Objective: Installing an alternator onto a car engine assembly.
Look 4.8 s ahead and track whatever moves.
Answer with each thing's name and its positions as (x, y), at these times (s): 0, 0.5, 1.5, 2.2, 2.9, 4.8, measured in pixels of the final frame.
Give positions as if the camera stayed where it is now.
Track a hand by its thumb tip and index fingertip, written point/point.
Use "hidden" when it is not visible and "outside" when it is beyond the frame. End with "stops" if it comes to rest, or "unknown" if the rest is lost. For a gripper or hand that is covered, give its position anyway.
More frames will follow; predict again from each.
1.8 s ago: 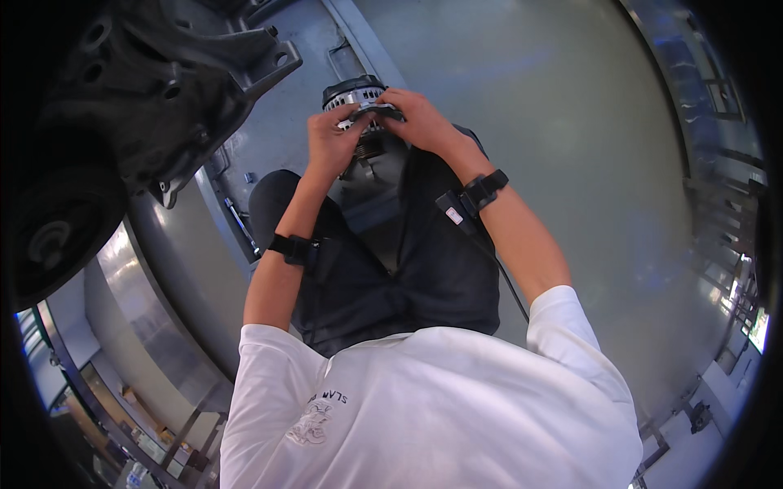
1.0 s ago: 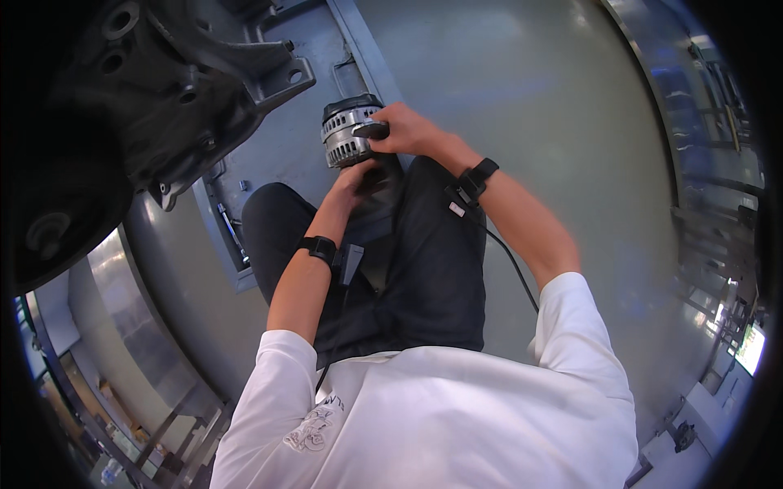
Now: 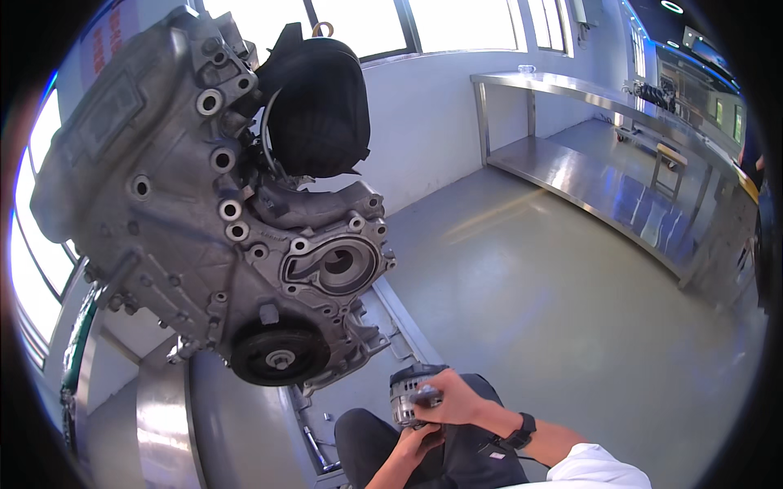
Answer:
silver alternator with bracket: (416, 396) (454, 411) (479, 397) (473, 413) (468, 399) (470, 397)
left hand: (438, 423)/(437, 417) (470, 442)/(468, 432) (480, 408)/(475, 370) (470, 398)/(464, 393) (443, 372)/(438, 376) (464, 406)/(452, 382)
right hand: (417, 409)/(421, 402) (461, 418)/(470, 408) (485, 395)/(497, 382) (470, 415)/(475, 404) (529, 382)/(538, 355) (493, 401)/(494, 370)

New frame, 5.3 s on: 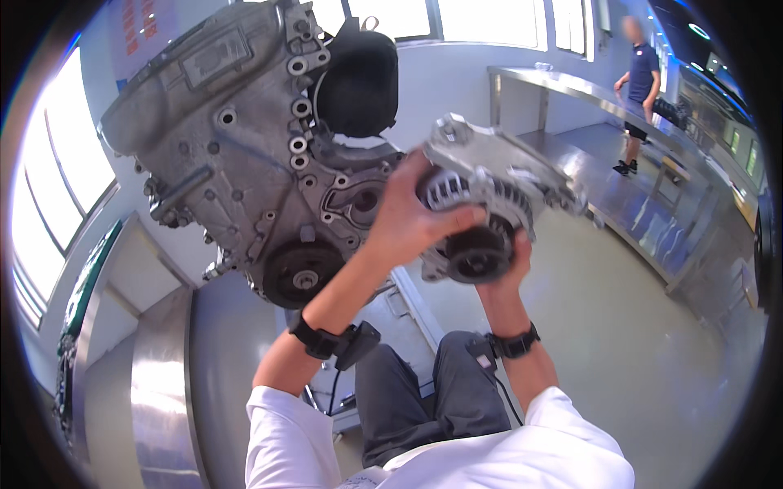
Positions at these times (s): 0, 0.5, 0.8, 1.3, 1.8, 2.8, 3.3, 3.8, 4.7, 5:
silver alternator with bracket: (477, 214) (429, 126) (398, 118) (396, 104) (398, 110) (391, 102) (384, 101) (376, 104) (386, 98) (410, 113)
left hand: (482, 229)/(457, 166) (386, 96)/(331, 63) (345, 130)/(300, 84) (352, 124)/(306, 83) (356, 117)/(319, 80) (377, 95)/(371, 91) (361, 97)/(360, 92) (348, 165)/(343, 140) (363, 117)/(344, 75) (381, 138)/(368, 88)
right hand: (527, 242)/(501, 205) (473, 130)/(464, 103) (442, 113)/(436, 91) unknown

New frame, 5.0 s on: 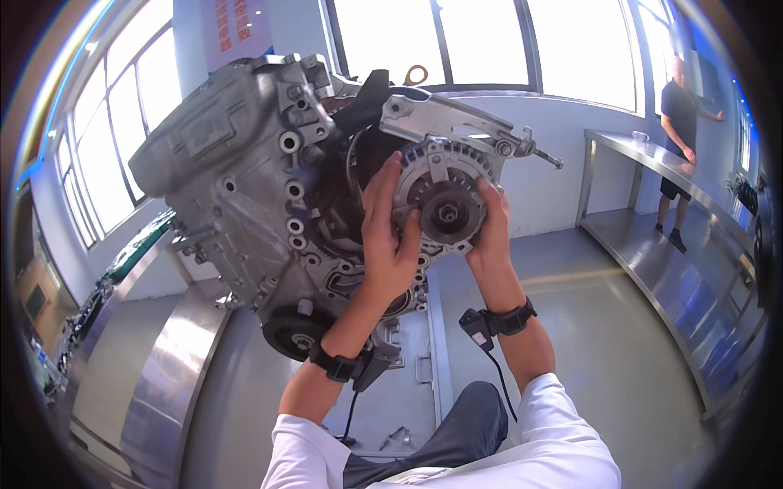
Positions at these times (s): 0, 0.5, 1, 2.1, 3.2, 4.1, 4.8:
silver alternator with bracket: (445, 192) (420, 188) (431, 186) (425, 191) (407, 196) (415, 194) (409, 194)
left hand: (406, 216)/(392, 161) (389, 208)/(369, 158) (400, 203)/(385, 150) (379, 191)/(373, 159) (344, 148)/(361, 139) (350, 143)/(369, 136) (345, 144)/(363, 134)
right hand: (476, 180)/(472, 161) (450, 161)/(446, 144) (470, 163)/(457, 153) (452, 166)/(452, 147) (429, 160)/(437, 141) (436, 158)/(439, 140) (474, 139)/(471, 130)

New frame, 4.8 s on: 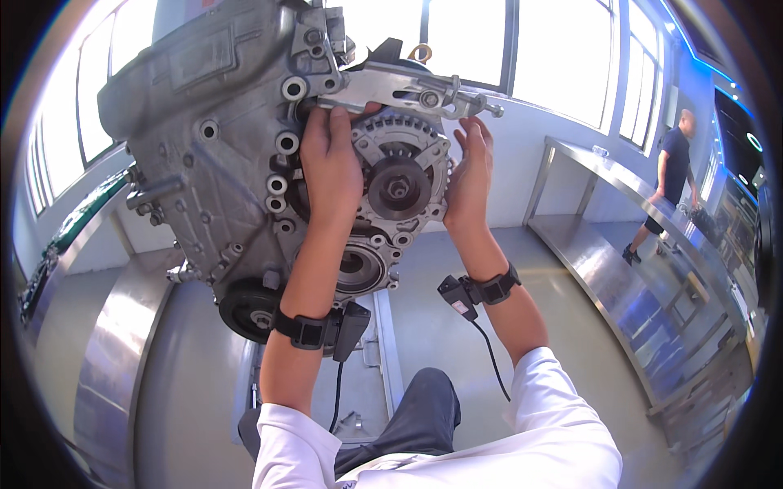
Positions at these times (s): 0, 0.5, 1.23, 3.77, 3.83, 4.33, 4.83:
silver alternator with bracket: (394, 171) (387, 170) (398, 172) (401, 185) (402, 180) (393, 168) (369, 179)
short steel bolt: hidden hidden hidden hidden hidden (261, 279) (289, 86)
left hand: (338, 107)/(357, 101) (329, 110)/(345, 104) (343, 111)/(357, 101) (296, 439)/(297, 437) (305, 432)/(305, 429) (263, 300)/(250, 280) (273, 97)/(277, 79)
right hand: (471, 126)/(461, 118) (456, 85)/(467, 60) (328, 78)/(359, 86) (368, 77)/(389, 72) (354, 76)/(378, 78) (321, 66)/(375, 83) (294, 85)/(324, 84)

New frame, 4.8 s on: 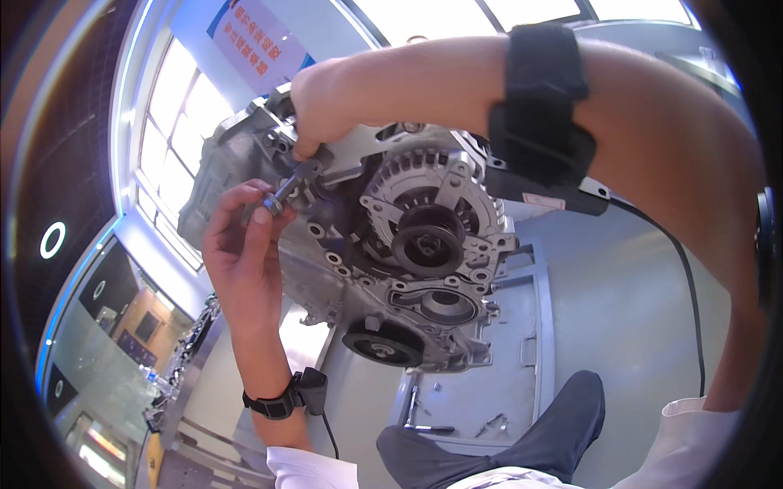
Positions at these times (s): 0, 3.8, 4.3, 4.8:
silver alternator with bracket: (431, 214) (437, 203) (443, 208) (424, 196)
short steel bolt: (288, 188) (315, 157) (315, 157) hidden
left hand: (272, 214)/(270, 195) (482, 294)/(474, 256) (466, 238)/(440, 202) (417, 238)/(389, 210)
right hand: (306, 169)/(344, 141) (300, 120)/(342, 88) (371, 87)/(396, 73) (544, 157)/(534, 145)

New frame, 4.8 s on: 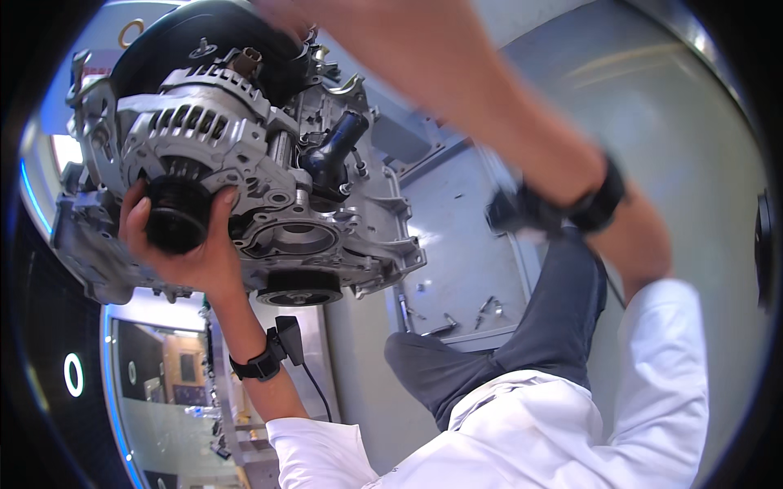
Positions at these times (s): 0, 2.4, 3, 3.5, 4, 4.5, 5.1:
silver alternator with bracket: (196, 147) hidden (283, 99) (244, 120) (212, 156) (201, 142) (201, 142)
long steel bolt: (418, 317) hidden (387, 265) (334, 158) (310, 194) (286, 236) (272, 266)
left hand: (228, 184)/(151, 197) (424, 315)/(424, 310) (354, 302)/(338, 292) (323, 208)/(306, 212) (289, 199)/(280, 194) (263, 251)/(236, 226) (268, 236)/(209, 149)
right hand: (251, 15)/(272, 6) (297, 58)/(368, 8) (311, 121)/(318, 63) (296, 126)/(298, 63) (214, 147)/(187, 43) (327, 240)/(311, 194) (294, 321)/(280, 276)

